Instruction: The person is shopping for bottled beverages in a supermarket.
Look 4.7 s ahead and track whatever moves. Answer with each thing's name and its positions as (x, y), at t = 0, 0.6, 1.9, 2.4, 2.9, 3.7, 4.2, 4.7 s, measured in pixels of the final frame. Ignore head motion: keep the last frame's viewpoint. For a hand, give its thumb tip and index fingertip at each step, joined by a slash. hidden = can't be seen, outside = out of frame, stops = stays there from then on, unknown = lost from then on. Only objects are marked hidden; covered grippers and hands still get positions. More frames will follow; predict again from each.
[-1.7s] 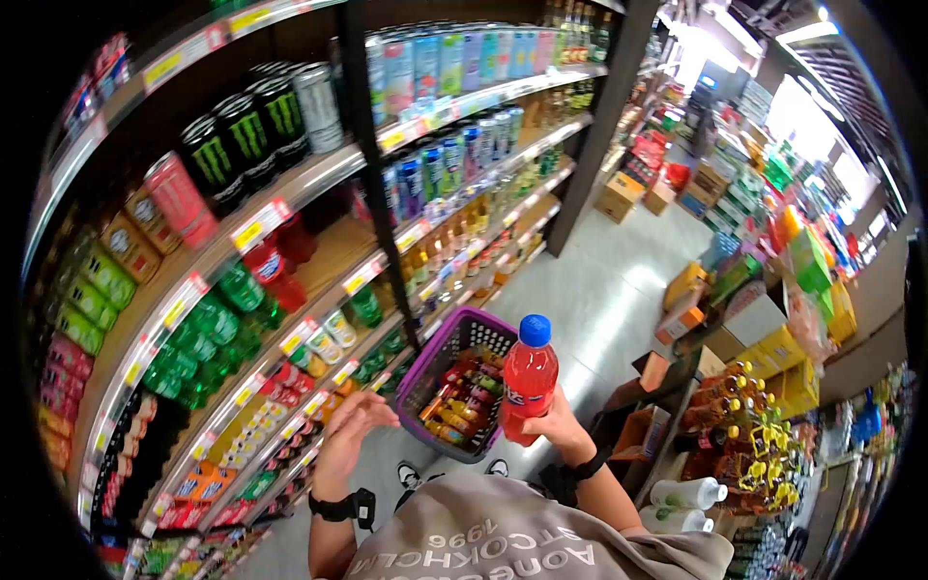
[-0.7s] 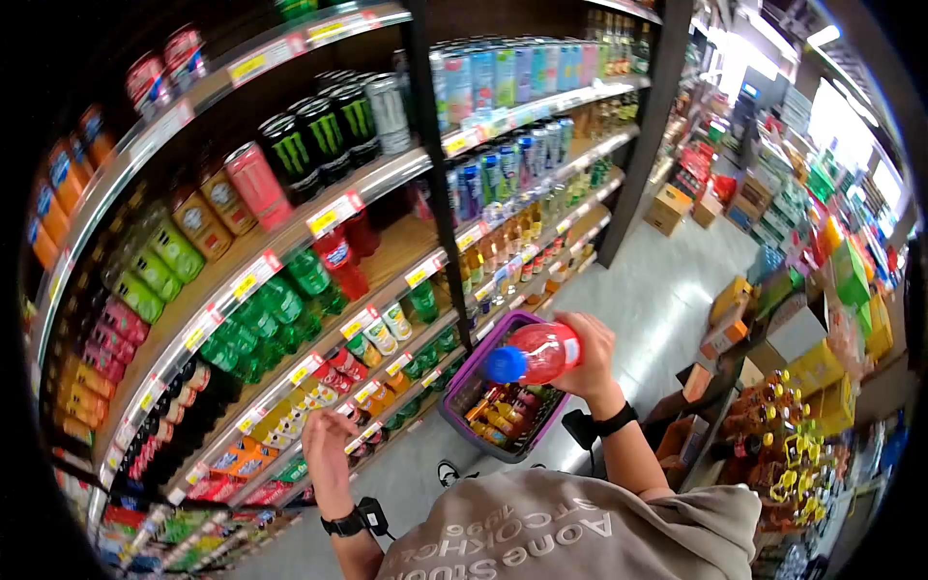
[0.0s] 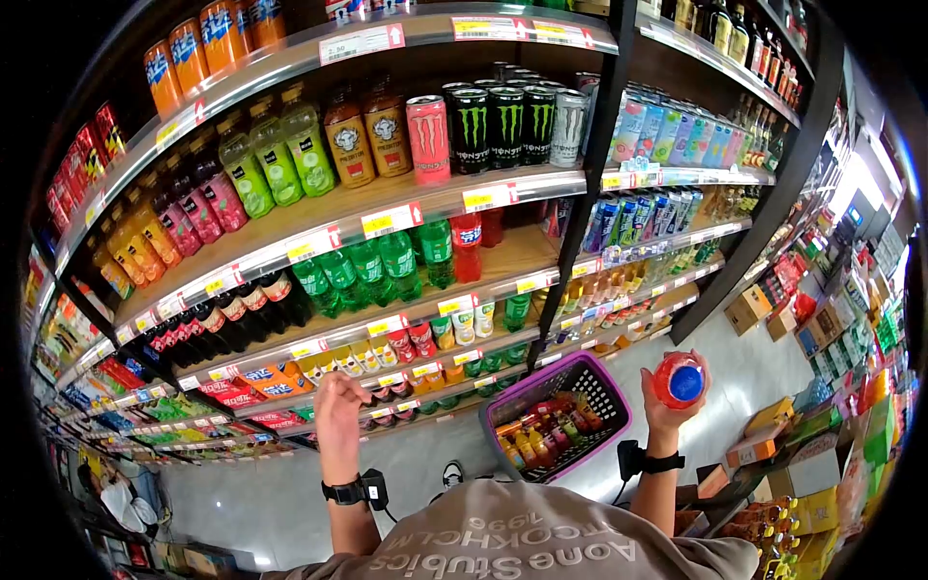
red soda bottle with blue cap: (679, 381) (667, 373) (582, 366) (586, 362) (592, 361) (564, 396) (544, 411) (570, 422)
left hand: (328, 384)/(344, 381) (312, 383)/(325, 380) (541, 397)/(554, 362) (578, 386)/(583, 385) (580, 394)/(593, 384) (563, 444)/(563, 394) (542, 462)/(541, 409) (550, 462)/(561, 413)
right hand: (645, 371)/(696, 354) (636, 364)/(688, 343) (587, 393)/(586, 365) (633, 420)/(626, 394) (643, 445)/(629, 423) (618, 445)/(575, 443) (619, 483)/(576, 470) (618, 493)/(583, 477)

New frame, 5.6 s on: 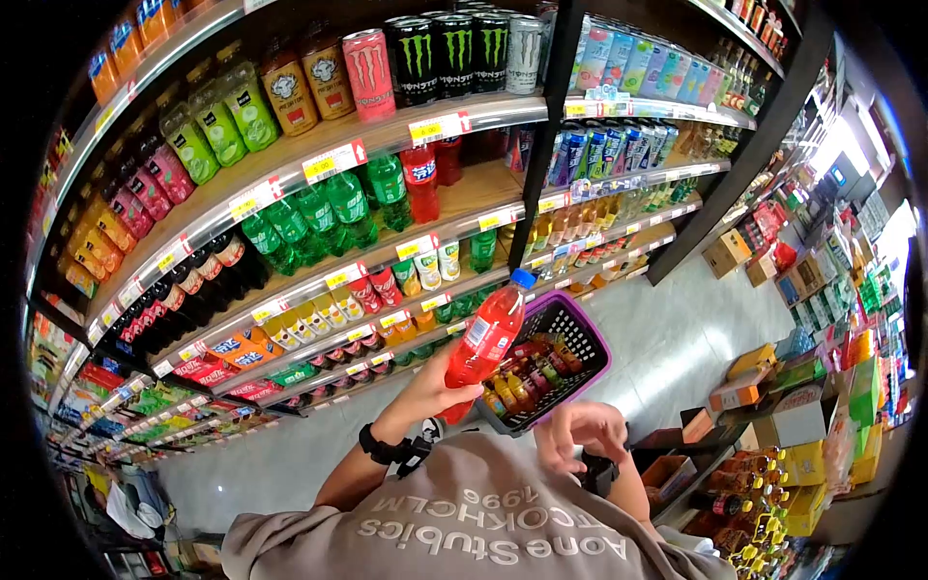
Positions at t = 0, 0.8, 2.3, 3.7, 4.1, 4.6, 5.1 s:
red soda bottle with blue cap: (486, 341) (498, 339) (569, 367) (646, 393) (637, 383) (652, 373) (644, 389)
left hand: (485, 393)/(485, 347) (483, 384)/(490, 339) (580, 415)/(579, 386) (654, 447)/(651, 401) (650, 443)/(647, 384) (632, 443)/(641, 382) (614, 418)/(629, 375)
right hand: (617, 448)/(560, 442) (530, 389)/(518, 378) (591, 448)/(578, 433) (624, 454)/(627, 451) (632, 441)/(634, 435) (624, 418)/(624, 407) (617, 409)/(619, 384)

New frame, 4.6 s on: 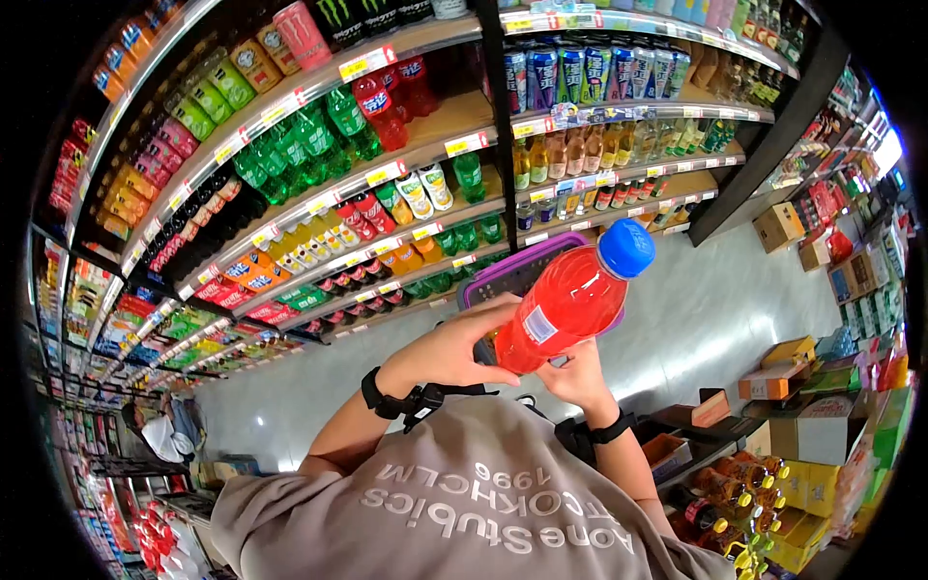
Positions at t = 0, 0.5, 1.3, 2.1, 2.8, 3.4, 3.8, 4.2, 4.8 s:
red soda bottle with blue cap: (566, 304) (563, 326) (484, 341) (573, 282) (565, 321) (565, 320) (560, 305) (568, 298) (569, 346)
left hand: (516, 386)/(537, 310) (510, 352)/(534, 302) (514, 306)/(538, 265) (493, 298)/(521, 270) (535, 344)/(554, 294) (536, 342)/(562, 303) (538, 329)/(561, 294) (534, 316)/(545, 293) (552, 373)/(568, 327)
right hand: (528, 356)/(525, 342) (531, 346)/(537, 316) (539, 313)/(540, 290) (519, 313)/(545, 264) (597, 321)/(564, 305) (593, 317)/(564, 304) (587, 306)/(558, 292) (596, 305)/(568, 285) (592, 349)/(559, 327)

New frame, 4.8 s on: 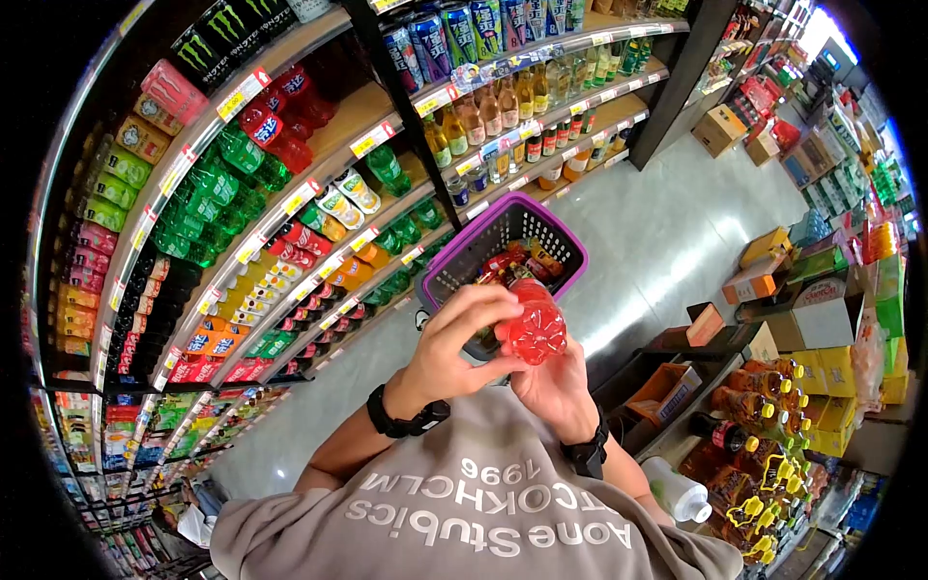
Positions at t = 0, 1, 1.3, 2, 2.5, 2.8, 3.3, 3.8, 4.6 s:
red soda bottle with blue cap: (532, 323) (521, 327) (521, 327) (514, 334) (511, 345) (512, 343) (514, 338) (515, 324) (550, 275)
left hand: (522, 361)/(522, 308) (526, 365)/(512, 312) (525, 365)/(509, 313) (513, 375)/(506, 317) (501, 391)/(510, 325) (504, 385)/(510, 320) (508, 377)/(508, 315) (509, 366)/(510, 300) (550, 312)/(546, 247)
right hand: (559, 317)/(517, 304) (543, 309)/(510, 300) (543, 308)/(508, 308) (542, 313)/(503, 318) (539, 323)/(491, 329) (539, 320)/(495, 325) (537, 314)/(497, 318) (538, 304)/(497, 309) (565, 255)/(529, 263)

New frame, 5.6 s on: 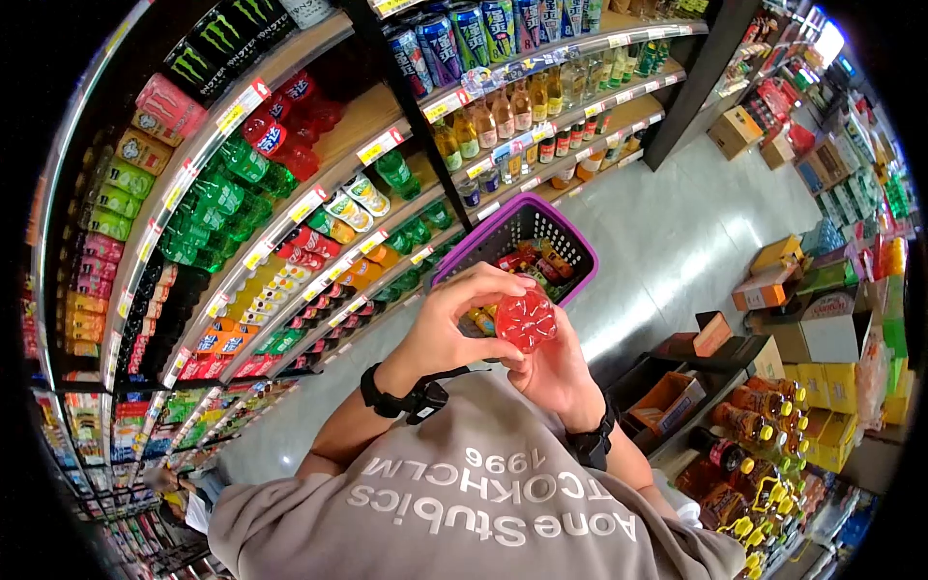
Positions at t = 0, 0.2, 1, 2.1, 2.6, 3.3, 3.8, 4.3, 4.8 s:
red soda bottle with blue cap: (525, 319) (484, 309) (365, 213) (372, 261) (359, 279) (296, 242) (310, 133) (332, 110) (321, 119)
left hand: (519, 355)/(522, 293) (478, 344)/(483, 283) (309, 298)/(323, 250) (345, 237)/(407, 243) (319, 256)/(388, 233) (300, 275)/(294, 205) (251, 275)/(254, 249) (246, 281)/(251, 271) (243, 281)/(248, 273)
right hand: (549, 298)/(511, 300) (520, 293)/(479, 297) (352, 262)/(371, 237) (431, 372)/(426, 325) (412, 361)/(414, 326) (311, 272)/(315, 235) (299, 160)/(306, 131) (322, 133)/(329, 121) (315, 133)/(325, 118)

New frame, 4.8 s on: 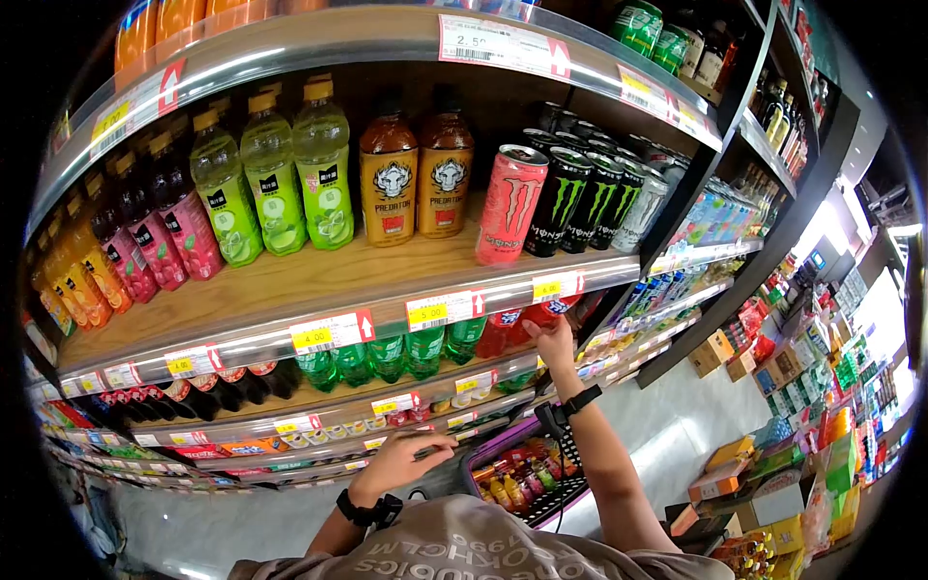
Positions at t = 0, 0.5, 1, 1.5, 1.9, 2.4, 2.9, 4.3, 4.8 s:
red soda bottle with blue cap: (542, 315) (525, 327) (531, 315) stops
left hand: (449, 454)/(453, 445) (450, 447)/(459, 440) (477, 450)/(482, 447) (541, 480)/(545, 477) (618, 491)/(619, 486) (640, 498)/(639, 492) (556, 493)/(558, 476) (387, 536)/(384, 537) (418, 510)/(418, 511)
right hand: (526, 323)/(536, 312) (519, 328)/(528, 314) (548, 368)/(561, 355) (573, 539)/(579, 540) (578, 540)/(577, 544) (599, 551)/(597, 557) (578, 525)/(576, 530) (567, 513)/(561, 516) (586, 520)/(586, 525)

